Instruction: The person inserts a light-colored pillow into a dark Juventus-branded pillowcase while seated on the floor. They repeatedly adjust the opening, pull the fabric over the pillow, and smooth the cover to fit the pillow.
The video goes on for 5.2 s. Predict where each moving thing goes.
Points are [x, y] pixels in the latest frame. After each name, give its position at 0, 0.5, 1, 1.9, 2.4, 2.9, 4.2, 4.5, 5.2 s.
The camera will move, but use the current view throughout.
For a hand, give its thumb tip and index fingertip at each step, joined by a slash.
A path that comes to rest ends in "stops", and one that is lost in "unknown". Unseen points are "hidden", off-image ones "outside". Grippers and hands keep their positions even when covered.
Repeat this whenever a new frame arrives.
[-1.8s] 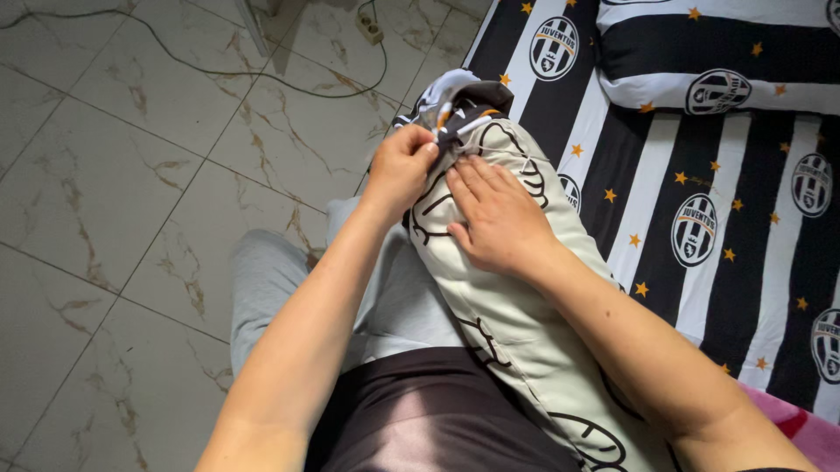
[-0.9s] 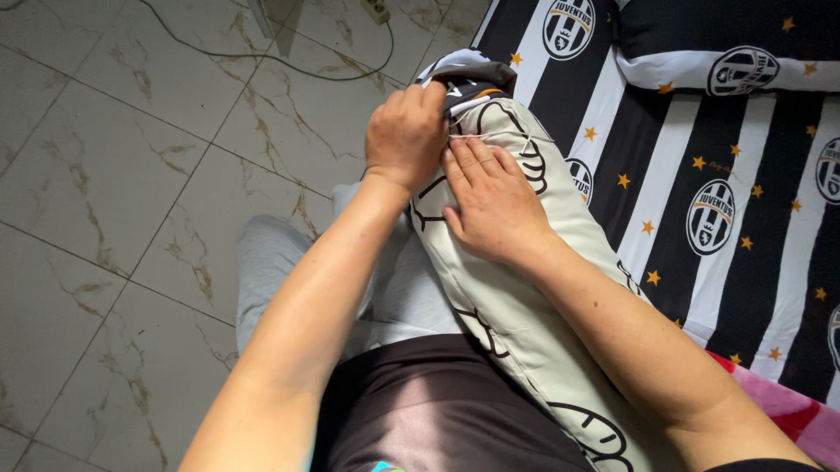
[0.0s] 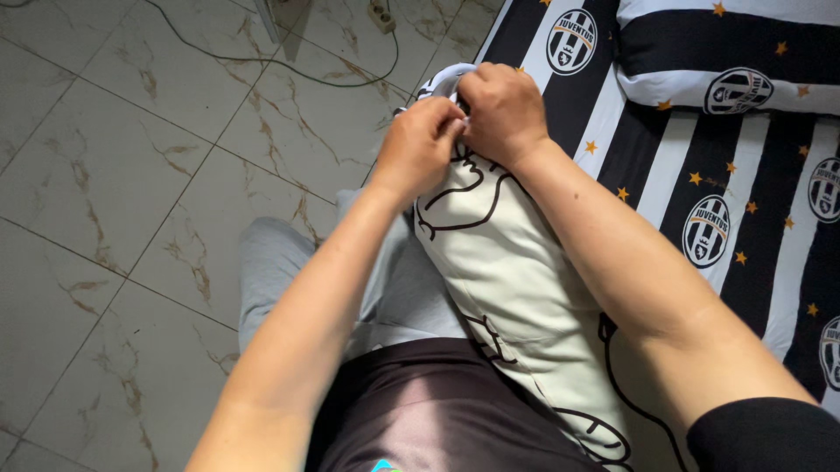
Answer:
cream bolster pillow with cartoon print: [538, 299] [538, 309] [532, 318] [517, 324] stops
dark grey Juventus pillowcase with orange stripe: [444, 89] [462, 97] [448, 122] [446, 107] [443, 111] [438, 122] [435, 111] [436, 111] [432, 118]
left hand: [456, 124]/[458, 120] [447, 135]/[449, 104] [440, 198]/[436, 176] [418, 145]/[416, 138] [418, 154]/[411, 146] [419, 184]/[411, 177] [418, 154]/[414, 144] [418, 157]/[414, 148] [413, 160]/[413, 152]
right hand: [455, 115]/[467, 98] [502, 99]/[498, 78] [512, 146]/[512, 140] [454, 169]/[457, 163] [452, 186]/[438, 158] [462, 167]/[457, 161] [407, 203]/[416, 204] [416, 199]/[421, 184] [450, 155]/[450, 154]

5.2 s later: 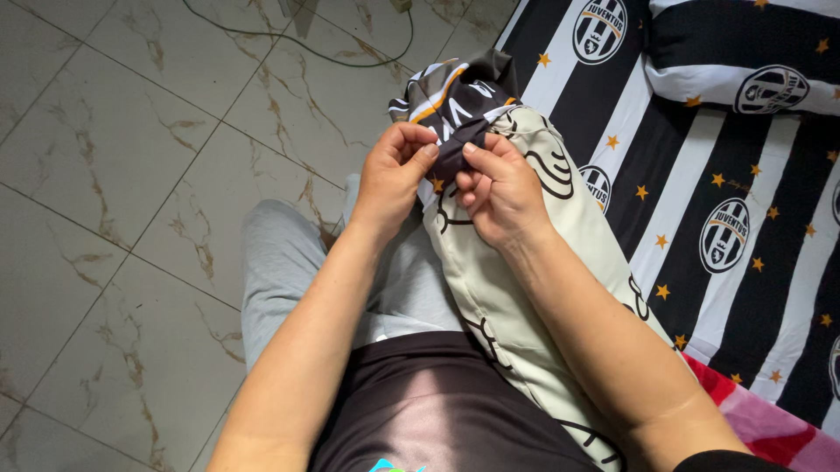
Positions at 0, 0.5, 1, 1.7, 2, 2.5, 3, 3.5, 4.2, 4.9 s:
cream bolster pillow with cartoon print: [532, 308] [532, 308] [552, 312] [563, 308] [570, 317] [565, 305] [576, 293] [599, 291] [597, 279] [602, 294]
dark grey Juventus pillowcase with orange stripe: [454, 105] [451, 104] [445, 95] [453, 94] [469, 106] [464, 109] [437, 95] [429, 118] [416, 108] [462, 113]
left hand: [433, 147]/[432, 139] [456, 176]/[446, 161] [461, 150]/[453, 140] [488, 132]/[486, 129] [494, 180]/[489, 170] [497, 178]/[489, 169] [519, 106]/[515, 105] [438, 163]/[434, 155] [528, 90]/[518, 82] [567, 128]/[565, 128]
right hand: [471, 144]/[471, 143] [482, 168]/[463, 148] [492, 104]/[498, 93] [514, 114]/[522, 106] [547, 111]/[555, 105] [565, 109]/[564, 103] [542, 105]/[549, 96] [496, 118]/[494, 113] [545, 103]/[547, 74] [593, 121]/[592, 114]

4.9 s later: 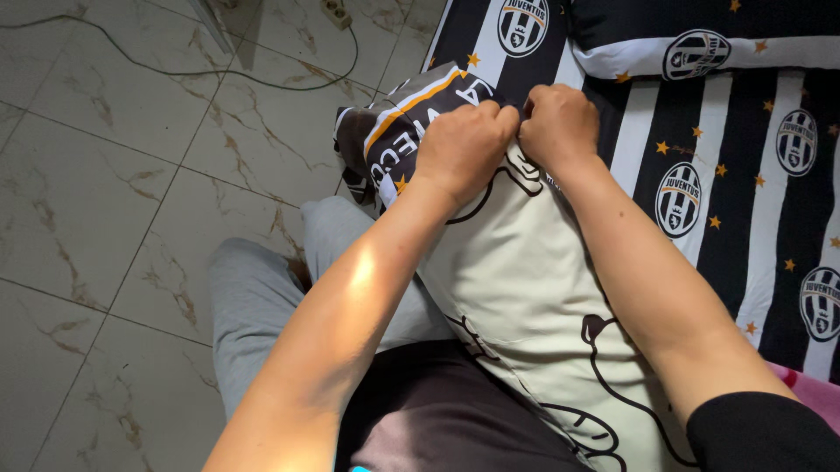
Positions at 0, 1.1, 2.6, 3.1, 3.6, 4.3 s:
cream bolster pillow with cartoon print: [541, 299] [542, 308] [538, 306] [581, 285] [523, 304] [540, 332]
dark grey Juventus pillowcase with orange stripe: [400, 128] [433, 130] [441, 137] [429, 102] [406, 132] [410, 147]
left hand: [501, 130]/[499, 131] [469, 178]/[467, 175] [419, 201]/[414, 198] [505, 124]/[492, 122] [422, 186]/[411, 177] [446, 231]/[439, 226]
right hand: [532, 116]/[531, 110] [550, 186]/[555, 184] [509, 210]/[520, 166] [573, 195]/[553, 200] [550, 206]/[546, 203] [450, 257]/[452, 227]

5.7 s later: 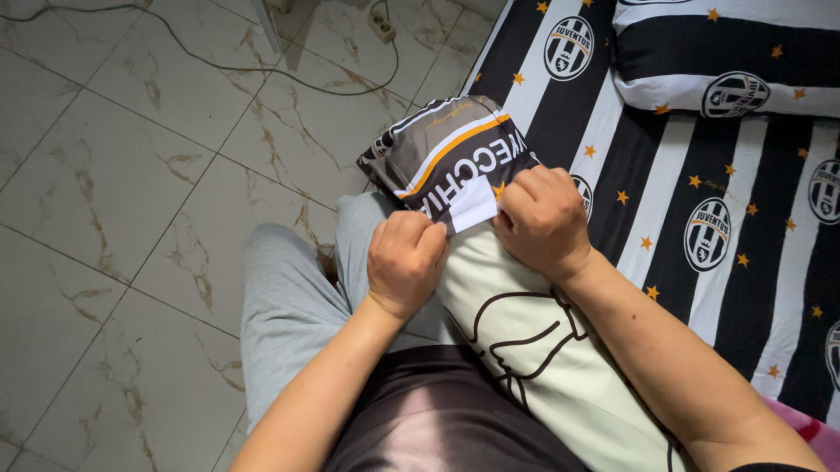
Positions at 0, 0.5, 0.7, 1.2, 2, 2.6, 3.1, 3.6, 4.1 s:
cream bolster pillow with cartoon print: [545, 334] [552, 330] [574, 313] [593, 331] [565, 320] [570, 322] [573, 326] [580, 329] [584, 355]
dark grey Juventus pillowcase with orange stripe: [449, 157] [448, 153] [473, 138] [494, 148] [497, 139] [488, 135] [484, 135] [485, 135] [489, 161]
left hand: [442, 236]/[439, 233] [431, 225]/[424, 213] [487, 195]/[479, 182] [558, 191]/[554, 179] [579, 35]/[586, 5] [507, 213]/[503, 181] [524, 206]/[524, 184] [528, 202]/[524, 196] [537, 257]/[532, 250]
right hand: [504, 206]/[514, 212] [520, 188]/[534, 177] [563, 165]/[552, 153] [582, 222]/[574, 204] [580, 196]/[569, 165] [591, 186]/[599, 195] [570, 189]/[573, 174] [569, 206]/[570, 199] [515, 272]/[519, 260]

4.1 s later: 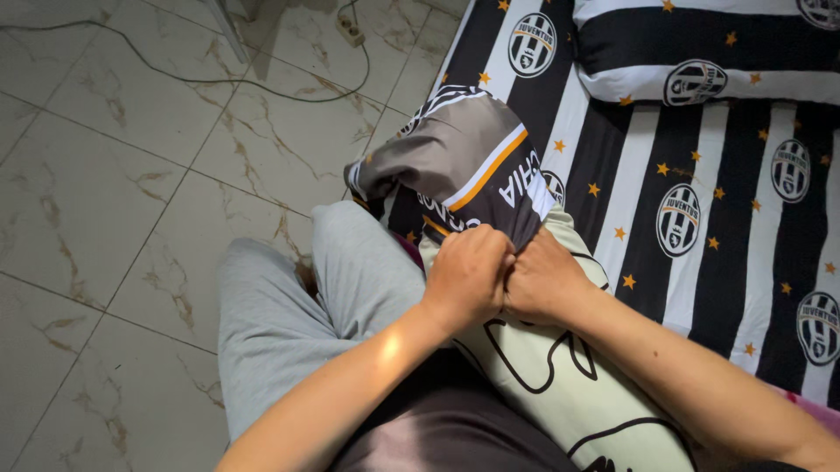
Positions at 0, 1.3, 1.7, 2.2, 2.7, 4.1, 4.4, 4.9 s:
cream bolster pillow with cartoon print: [564, 351] [594, 331] [552, 320] [549, 325] [551, 326] [559, 350] [561, 354] [549, 335]
dark grey Juventus pillowcase with orange stripe: [459, 164] [468, 139] [445, 149] [435, 145] [429, 148] [444, 172] [452, 174] [452, 170]
left hand: [512, 257]/[506, 250] [531, 212]/[509, 186] [443, 195]/[433, 192] [434, 168]/[425, 188] [487, 222]/[472, 194] [466, 277]/[462, 262] [474, 272]/[471, 260] [371, 157]/[380, 155]
right hand: [494, 272]/[497, 261] [551, 232]/[545, 237] [550, 207]/[554, 174] [493, 190]/[497, 178] [501, 193]/[509, 187] [477, 284]/[499, 262] [482, 283]/[484, 252] [481, 281]/[485, 221]

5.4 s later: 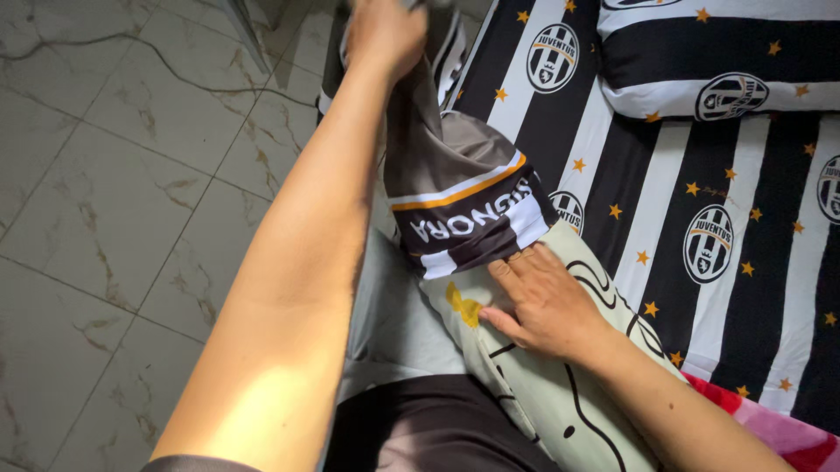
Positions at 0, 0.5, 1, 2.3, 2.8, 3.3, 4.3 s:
cream bolster pillow with cartoon print: [558, 361] [554, 344] [561, 353] [591, 381] [584, 384] [584, 357] [561, 363]
dark grey Juventus pillowcase with orange stripe: [457, 193] [461, 191] [465, 182] [457, 176] [449, 189] [451, 196] [454, 168]
right hand: [481, 313]/[489, 258] [482, 306]/[487, 251] [493, 308]/[505, 254] [473, 275]/[477, 251] [459, 282]/[454, 236] [578, 253]/[574, 233] [564, 240]/[560, 223]

